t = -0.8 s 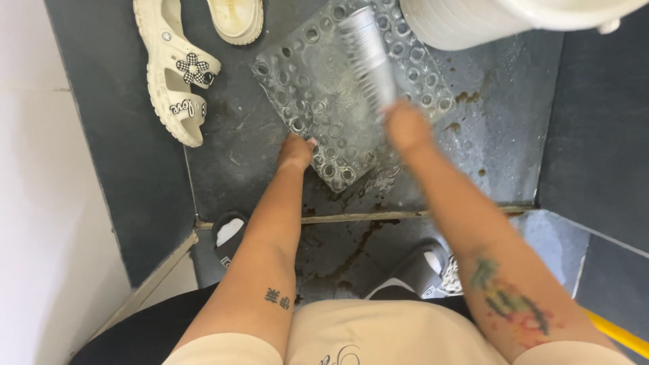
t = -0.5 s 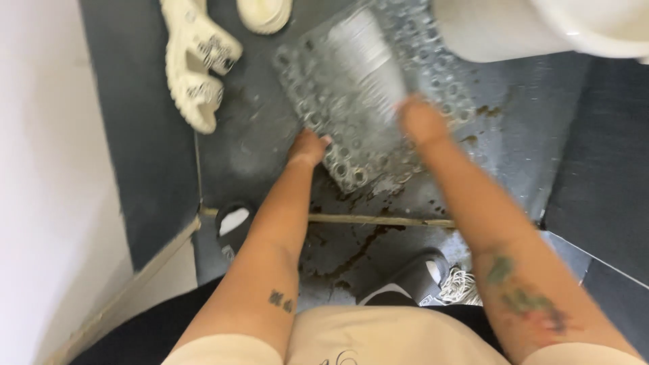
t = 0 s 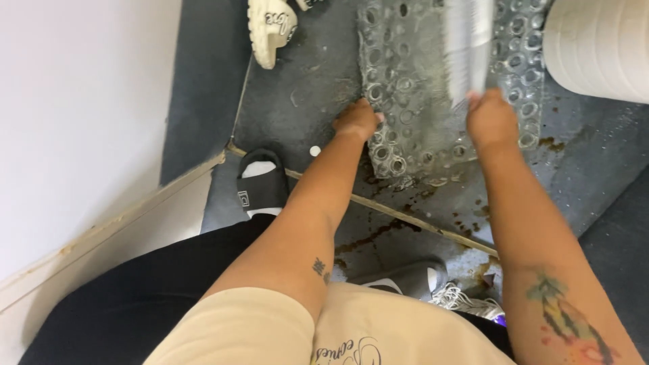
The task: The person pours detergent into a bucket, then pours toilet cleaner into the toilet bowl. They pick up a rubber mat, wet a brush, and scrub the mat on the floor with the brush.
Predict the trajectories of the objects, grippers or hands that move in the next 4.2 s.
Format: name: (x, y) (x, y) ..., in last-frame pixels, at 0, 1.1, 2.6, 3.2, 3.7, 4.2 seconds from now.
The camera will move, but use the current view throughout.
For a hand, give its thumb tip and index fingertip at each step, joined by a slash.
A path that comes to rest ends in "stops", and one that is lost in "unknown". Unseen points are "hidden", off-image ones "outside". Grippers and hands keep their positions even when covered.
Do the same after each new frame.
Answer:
white scrub brush: (475, 43) (522, 86) (406, 49) (451, 130) (572, 167) (604, 193)
translucent rubber bath mat: (446, 76) (436, 78) (437, 76) (441, 75) (461, 77) (458, 69)
left hand: (381, 115)/(364, 108) (375, 114)/(356, 105) (371, 113)/(353, 114) (374, 113)/(354, 110) (426, 180)/(435, 125) (404, 99)/(411, 93)
right hand: (474, 93)/(486, 100) (509, 140)/(519, 147) (417, 101)/(415, 107) (465, 182)/(472, 187) (545, 206)/(551, 218) (566, 221)/(562, 237)

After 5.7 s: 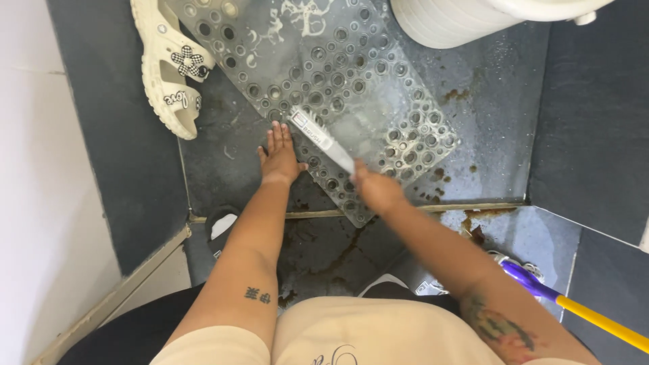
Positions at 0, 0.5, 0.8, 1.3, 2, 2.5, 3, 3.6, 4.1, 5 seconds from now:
white scrub brush: (324, 141) (308, 117) (305, 76) (254, 102) (327, 10) (327, 1) (329, 17) (424, 115) (529, 120) (511, 123)
translucent rubber bath mat: (319, 76) (320, 77) (318, 76) (318, 83) (336, 84) (346, 84) (345, 83) (351, 73) (360, 73) (445, 54)
left hand: (305, 167)/(283, 123) (302, 163)/(280, 120) (302, 161)/(280, 120) (302, 164)/(281, 123) (332, 185)/(320, 137) (336, 187)/(334, 144) (328, 180)/(333, 144) (325, 175)/(331, 141) (323, 154)/(336, 137) (449, 40)/(417, 19)
right hand: (357, 175)/(361, 166) (347, 145)/(352, 143) (330, 121)/(338, 118) (297, 131)/(303, 126) (346, 52)/(360, 50) (341, 35)/(356, 32) (349, 71)/(357, 65) (447, 149)/(459, 152) (516, 155)/(522, 166) (489, 168)/(502, 144)

